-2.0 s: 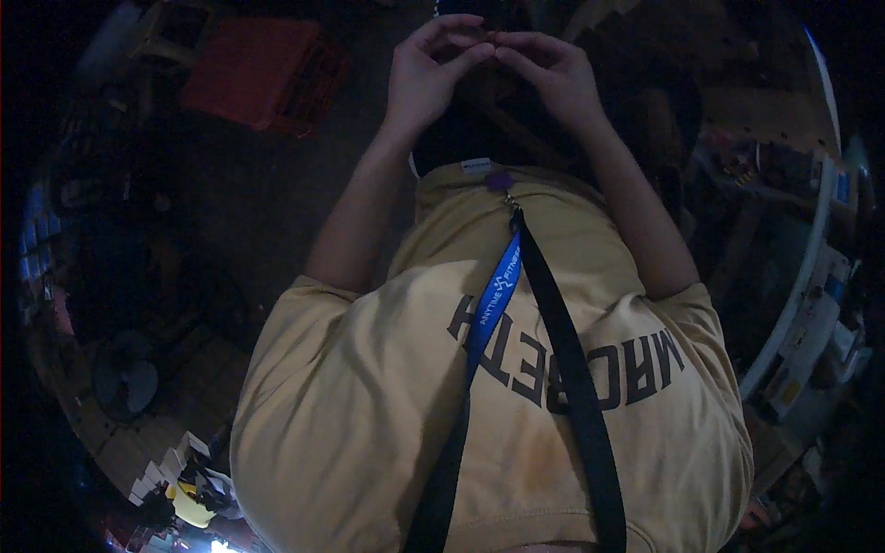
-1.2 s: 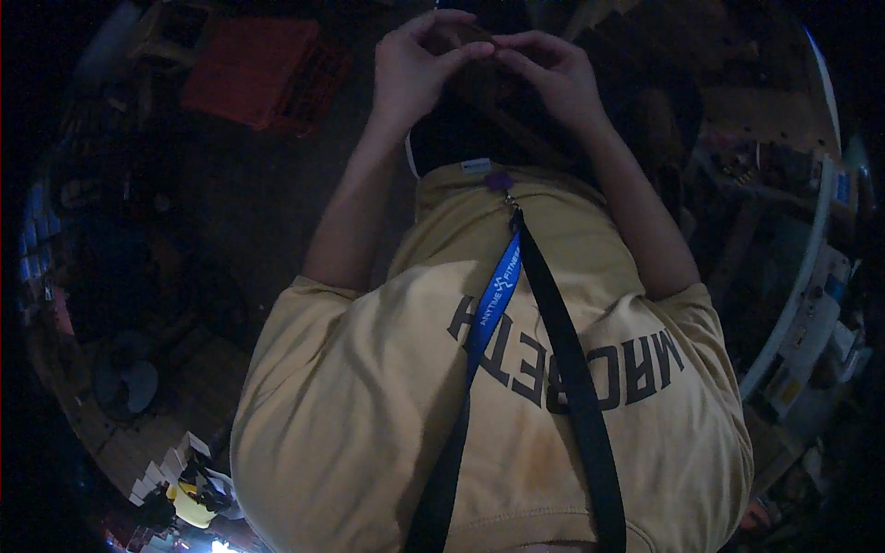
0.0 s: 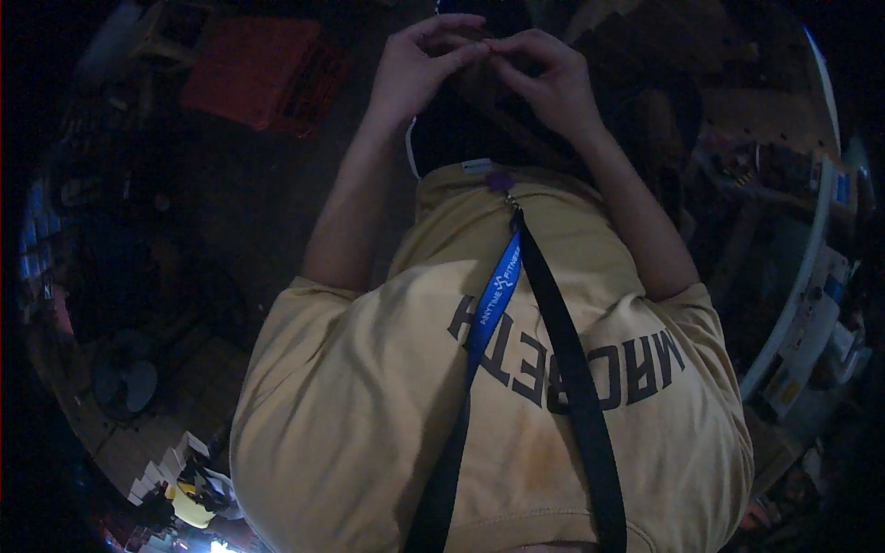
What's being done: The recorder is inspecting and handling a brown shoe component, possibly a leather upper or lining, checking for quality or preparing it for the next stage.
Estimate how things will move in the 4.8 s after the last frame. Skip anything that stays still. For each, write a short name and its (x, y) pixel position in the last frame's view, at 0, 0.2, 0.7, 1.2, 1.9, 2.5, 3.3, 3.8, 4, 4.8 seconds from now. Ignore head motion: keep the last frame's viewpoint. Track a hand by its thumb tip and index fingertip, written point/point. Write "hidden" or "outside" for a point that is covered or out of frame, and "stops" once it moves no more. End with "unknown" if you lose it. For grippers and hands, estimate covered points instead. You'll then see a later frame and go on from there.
left hand: (478, 44)/(479, 24) (488, 45)/(485, 15) (488, 37)/(474, 17) (484, 43)/(464, 28) (482, 36)/(475, 21) (476, 36)/(468, 25) (491, 42)/(487, 26) (490, 49)/(490, 35) (483, 46)/(483, 33) (493, 51)/(492, 40)
right hand: (496, 62)/(491, 45) (496, 59)/(493, 43) (499, 55)/(497, 40) (496, 58)/(498, 40) (497, 58)/(496, 40) (497, 58)/(498, 40) (513, 43)/(503, 31) (509, 43)/(503, 34) stops

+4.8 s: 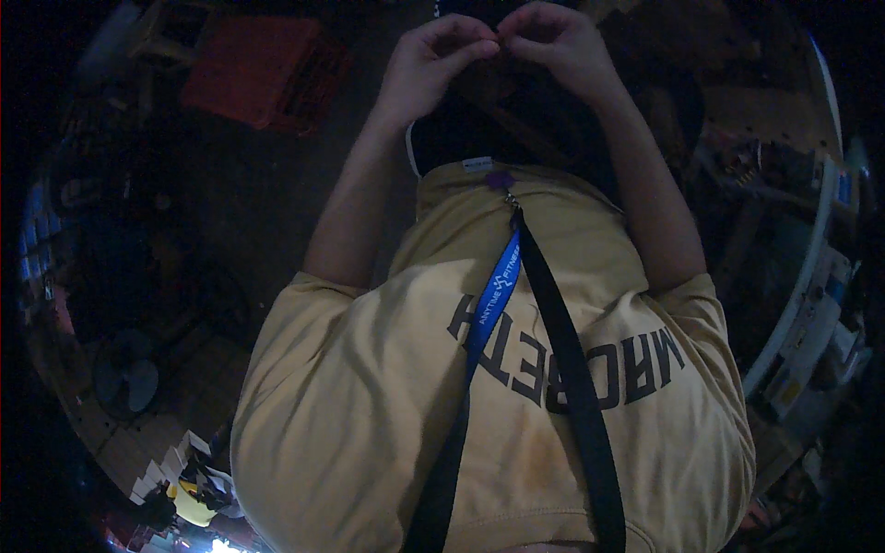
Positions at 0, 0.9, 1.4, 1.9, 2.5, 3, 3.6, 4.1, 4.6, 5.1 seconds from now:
left hand: (492, 49)/(492, 38) (488, 48)/(488, 43) (484, 45)/(487, 42) (488, 49)/(490, 43) (493, 54)/(496, 47) (495, 56)/(495, 48) (492, 54)/(492, 46) (492, 54)/(489, 48) stops
right hand: (506, 36)/(507, 34) (497, 45)/(502, 40) (512, 51)/(503, 42) (521, 50)/(506, 40) (515, 60)/(509, 52) (507, 52)/(510, 43) (504, 45)/(509, 36) (502, 47)/(508, 41) (513, 61)/(516, 51) (512, 56)/(512, 47)

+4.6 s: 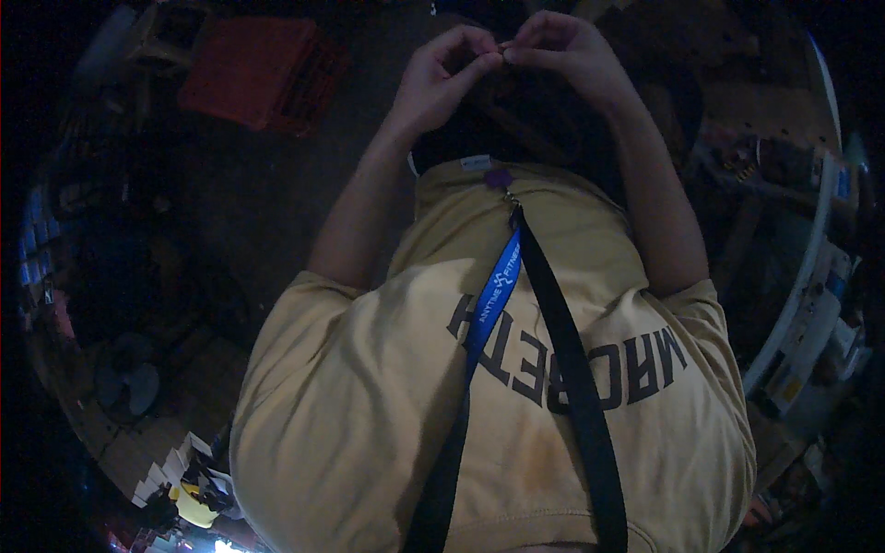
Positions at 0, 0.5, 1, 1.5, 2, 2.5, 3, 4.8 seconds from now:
brown leather shoe: (513, 102) (515, 103) (512, 104) (514, 109) (501, 99) (507, 105) (498, 109) (460, 94)
left hand: (498, 60)/(494, 53) (497, 58)/(493, 50) (496, 65)/(491, 56) (501, 74)/(496, 59) (487, 48)/(491, 37) (492, 55)/(490, 34) (483, 72)/(492, 55) unknown
right hand: (515, 56)/(517, 46) (514, 51)/(513, 42) (511, 54)/(523, 47) (517, 68)/(530, 53) (500, 47)/(502, 39) (506, 62)/(508, 37) (501, 67)/(511, 47) (244, 123)/(266, 172)

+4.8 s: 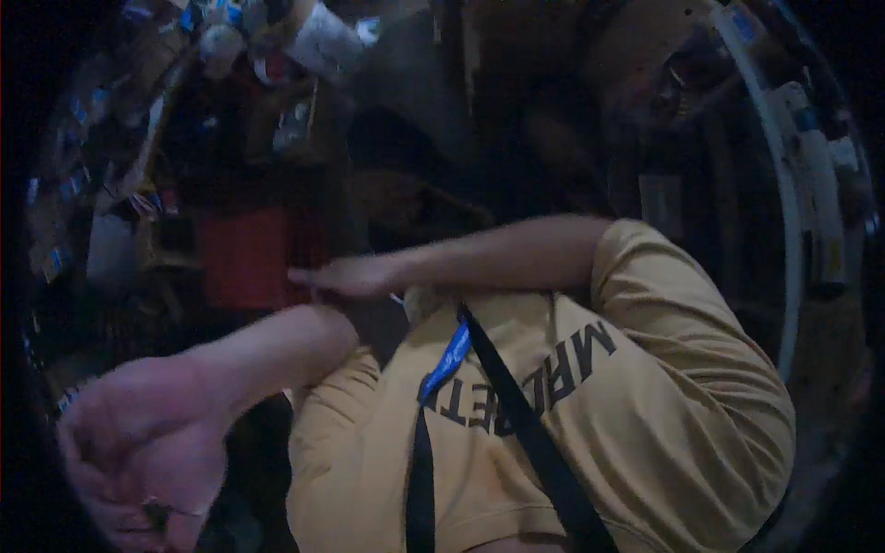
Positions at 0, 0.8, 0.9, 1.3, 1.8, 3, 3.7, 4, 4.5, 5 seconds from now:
brown leather shoe: (408, 202) (408, 202) (408, 202) (408, 202) (408, 202) outside hidden hidden hidden hidden
brown leather shoe: (561, 149) (561, 149) (561, 149) (561, 149) (561, 149) (561, 149) (561, 149) (555, 151) (370, 159) (410, 174)
small red object: hidden hidden hidden hidden hidden (385, 173) (389, 188) (399, 179) (316, 167) hidden
right hand: (290, 274)/(317, 310) (305, 255)/(308, 288) (302, 262)/(312, 298) (327, 296)/(323, 293) (341, 304)/(357, 317) outside (613, 121)/(612, 122) (586, 154)/(584, 133) (394, 150)/(392, 108) (444, 157)/(419, 131)

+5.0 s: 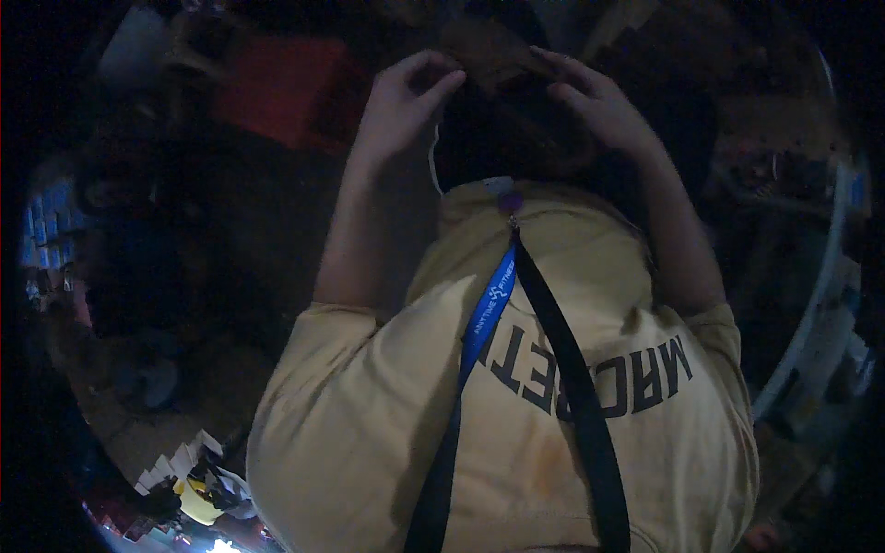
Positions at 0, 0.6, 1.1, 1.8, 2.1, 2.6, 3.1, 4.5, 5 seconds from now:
brown leather shoe: (519, 90) (527, 112) (530, 116) (521, 112) (526, 114) (519, 107) (510, 86) (554, 109) (559, 112)
left hand: (457, 76)/(452, 72) (491, 101)/(494, 83) (497, 101)/(494, 91) (443, 34)/(452, 29) (481, 85)/(498, 18) (465, 63)/(441, 39) (487, 20)/outside (525, 32)/(522, 6) (530, 47)/(529, 31)
right hand: (550, 91)/(537, 52) (554, 113)/(542, 78) (536, 90)/(531, 63) (512, 77)/(508, 69) (510, 76)/(507, 66) (514, 61)/(512, 55) (511, 19)/(506, 22) (531, 53)/(530, 30) (544, 58)/(545, 49)

